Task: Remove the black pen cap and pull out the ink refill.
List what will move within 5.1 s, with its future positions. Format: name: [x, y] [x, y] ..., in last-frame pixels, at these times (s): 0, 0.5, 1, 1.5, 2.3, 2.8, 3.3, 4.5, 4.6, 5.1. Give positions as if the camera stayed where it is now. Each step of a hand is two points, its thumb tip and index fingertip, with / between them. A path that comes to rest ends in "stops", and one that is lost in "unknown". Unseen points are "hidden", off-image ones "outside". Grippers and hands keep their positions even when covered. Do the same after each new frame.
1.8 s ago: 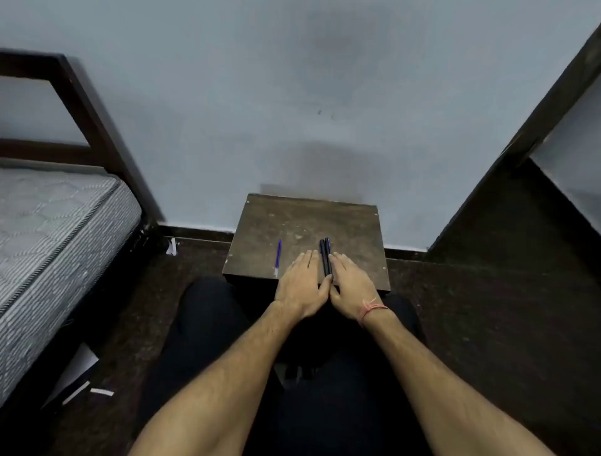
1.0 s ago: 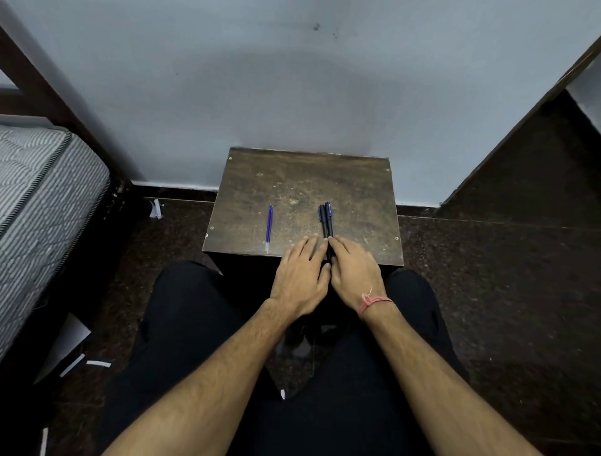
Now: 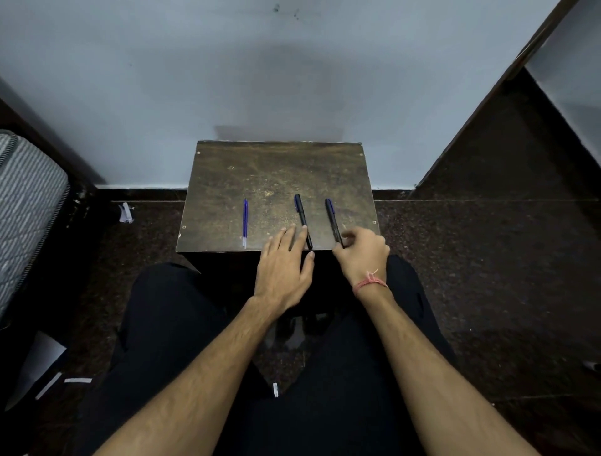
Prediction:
black pen barrel: [335, 225] [304, 227] [310, 243] [307, 238] [274, 229] [272, 233] [306, 244] [313, 250] stops
black pen cap: [330, 208] [309, 211] [325, 225] [322, 217] [268, 198] [266, 204] stops
blue-tipped pen grip section: hidden hidden hidden hidden [273, 212] [270, 213] [310, 223] [317, 217] stops
left hand: [310, 250]/[301, 223] [305, 226]/[316, 229] [316, 230]/[298, 264] [315, 225]/[304, 262] [272, 223]/[271, 244] [268, 226]/[270, 244] [305, 235]/[312, 254] [314, 240]/[324, 245] [313, 238]/[323, 242] [312, 243]/[322, 248]
right hand: [340, 243]/[340, 237] [310, 247]/[311, 244] [320, 227]/[317, 224] [317, 219]/[314, 215] [264, 202]/[269, 192] [267, 189]/[272, 192] [304, 226]/[306, 227] [321, 212]/[314, 210] [324, 207]/[313, 204] [316, 218]/[316, 209]

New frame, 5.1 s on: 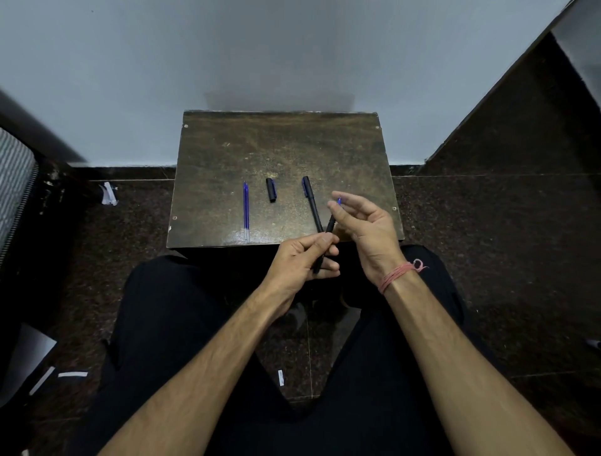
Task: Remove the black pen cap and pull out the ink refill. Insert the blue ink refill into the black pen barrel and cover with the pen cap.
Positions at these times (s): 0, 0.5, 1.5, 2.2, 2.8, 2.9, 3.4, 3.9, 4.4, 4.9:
black pen barrel: [325, 244] [322, 243] [312, 239] [274, 231] [267, 228] [268, 227] [303, 244] [307, 246] [303, 246] [299, 241]
blue-tipped pen grip section: [336, 210] [332, 207] [331, 214] [302, 215] [290, 215] [288, 215] [277, 215] stops
blue ink refill: hidden hidden hidden [282, 200] [262, 193] [262, 194] [316, 218] [333, 217] [357, 193] [348, 203]
left hand: [328, 236]/[339, 242] [326, 234]/[338, 237] [316, 228]/[328, 232] [282, 215]/[296, 224] [268, 210]/[285, 219] [268, 211]/[284, 219] [309, 229]/[320, 244] [313, 231]/[325, 245] [299, 239]/[325, 239] [296, 239]/[319, 234]
right hand: [333, 208]/[332, 196] [333, 210]/[328, 198] [324, 216]/[324, 203] [295, 216]/[305, 206] [271, 211]/[279, 213] [275, 209]/[280, 212] [328, 214]/[325, 216] [335, 211]/[331, 209] [357, 201]/[359, 191] [347, 207]/[352, 205]

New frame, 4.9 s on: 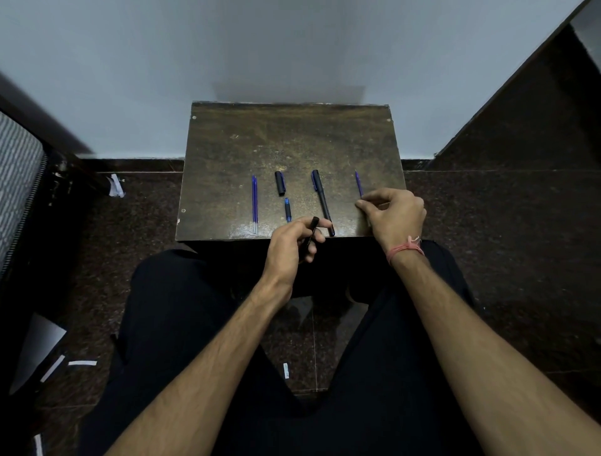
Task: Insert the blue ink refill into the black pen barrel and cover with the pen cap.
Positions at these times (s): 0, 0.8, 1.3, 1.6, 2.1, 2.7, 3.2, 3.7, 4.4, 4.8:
black pen barrel: [309, 235] [238, 215] [242, 214] [244, 214] [249, 214] [256, 220] [301, 243] [306, 234] [313, 234] [295, 220]
blue ink refill: [255, 203] [255, 203] [262, 202] [268, 206] [275, 206] [265, 200] [329, 207] [359, 196] [323, 214] [299, 198]
left hand: [306, 233]/[329, 228] [243, 221]/[239, 203] [248, 220]/[242, 203] [249, 221]/[245, 202] [253, 220]/[249, 204] [271, 209]/[281, 212] [321, 237]/[326, 232] [312, 234]/[325, 222] [315, 237]/[321, 223] [298, 223]/[303, 209]
right hand: [357, 201]/[362, 199] [264, 242]/[254, 215] [268, 244]/[260, 221] [276, 243]/[270, 232] [286, 230]/[284, 228] [285, 249]/[289, 246] [324, 217]/[322, 211] [368, 189]/[361, 179] [327, 206]/[326, 195] [319, 214]/[309, 206]

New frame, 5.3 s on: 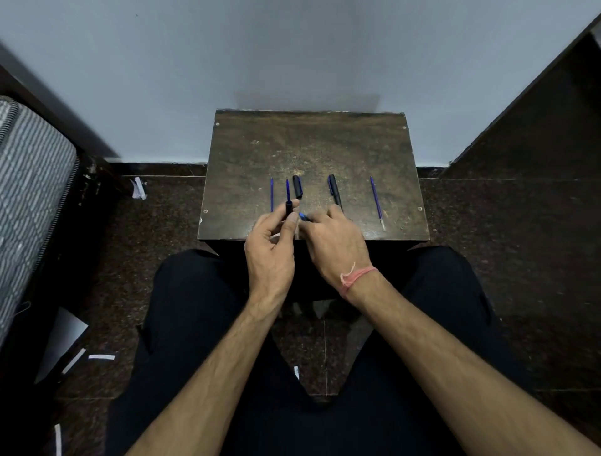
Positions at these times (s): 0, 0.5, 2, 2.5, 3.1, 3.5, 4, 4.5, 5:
black pen barrel: [288, 212] [313, 227] [329, 240] [334, 240] [335, 236] [338, 238] [333, 236] [343, 252] [345, 255]
blue-tipped pen grip section: [305, 217] [372, 204] [360, 217] [355, 219] [353, 214] [358, 216] [349, 212] [355, 213] [352, 220]
blue ink refill: [288, 191] [328, 206] [347, 227] hidden hidden hidden hidden hidden hidden
left hand: [293, 216]/[293, 202] [317, 228]/[319, 215] [334, 240]/[339, 225] [336, 239]/[343, 233] [334, 237]/[344, 228] [337, 239]/[346, 231] [331, 237]/[344, 236] [344, 243]/[357, 244] [348, 246]/[358, 245]
right hand: [311, 230]/[303, 224] [366, 215]/[377, 194] [354, 226]/[352, 213] [354, 214]/[349, 202] [345, 217]/[354, 213] [348, 210]/[348, 209] [352, 212]/[344, 203] [354, 212]/[340, 209] [350, 211]/[333, 216]

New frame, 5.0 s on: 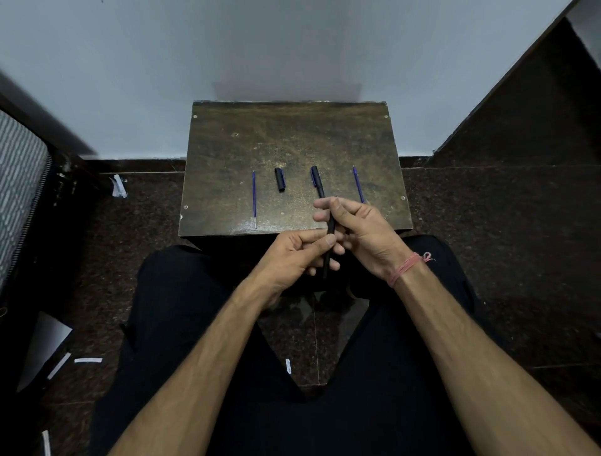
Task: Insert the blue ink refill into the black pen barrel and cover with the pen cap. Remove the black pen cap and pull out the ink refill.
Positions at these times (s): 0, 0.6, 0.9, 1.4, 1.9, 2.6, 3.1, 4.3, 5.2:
black pen barrel: [329, 246] [295, 226] [283, 222] [282, 224] [315, 231] [314, 228] [312, 228] [304, 190] [301, 195]
black pen cap: [280, 180] [280, 180] [277, 174] [315, 213] [350, 191] [350, 189] [330, 202] [301, 168] [298, 176]
blue-tipped pen grip section: [333, 212] [295, 200] [280, 198] [293, 197] [328, 210] [332, 207] hidden hidden hidden
left hand: [331, 237]/[341, 236] [303, 225]/[310, 219] [289, 221]/[292, 217] [293, 223]/[290, 211] [316, 235]/[310, 223] [314, 230]/[312, 221] [313, 230]/[313, 221] [319, 234]/[309, 221] [313, 228]/[301, 220]
right hand: [332, 202]/[316, 207] [312, 176]/[303, 169] [279, 179]/[274, 180] [315, 220]/[318, 198] [350, 198]/[349, 179] [347, 199]/[349, 176] [330, 204]/[323, 198] [305, 195]/[311, 181] [333, 206]/[332, 203]

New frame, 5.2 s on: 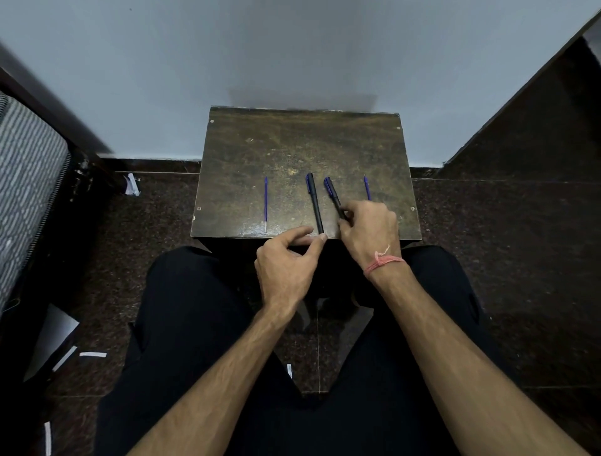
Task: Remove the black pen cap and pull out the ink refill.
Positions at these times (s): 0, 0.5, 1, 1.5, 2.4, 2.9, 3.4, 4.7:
black pen barrel: [339, 207] [320, 233] [324, 242] [324, 235] [311, 227] [328, 234] [333, 249] [331, 243]
black pen cap: [331, 188] [312, 202] [340, 226] [339, 217] [331, 189] stops
left hand: [322, 234]/[311, 226] [316, 217]/[308, 207] [334, 239]/[343, 227] [334, 230]/[310, 271] [307, 231]/[323, 242] [325, 238]/[332, 230] [337, 238]/[348, 251] [332, 238]/[343, 244]
right hand: [343, 214]/[342, 210] [317, 248]/[325, 242] [333, 227]/[330, 223] [334, 218]/[332, 214] [321, 186]/[331, 180] [339, 205]/[336, 217] [341, 212]/[330, 223] [345, 214]/[343, 190]

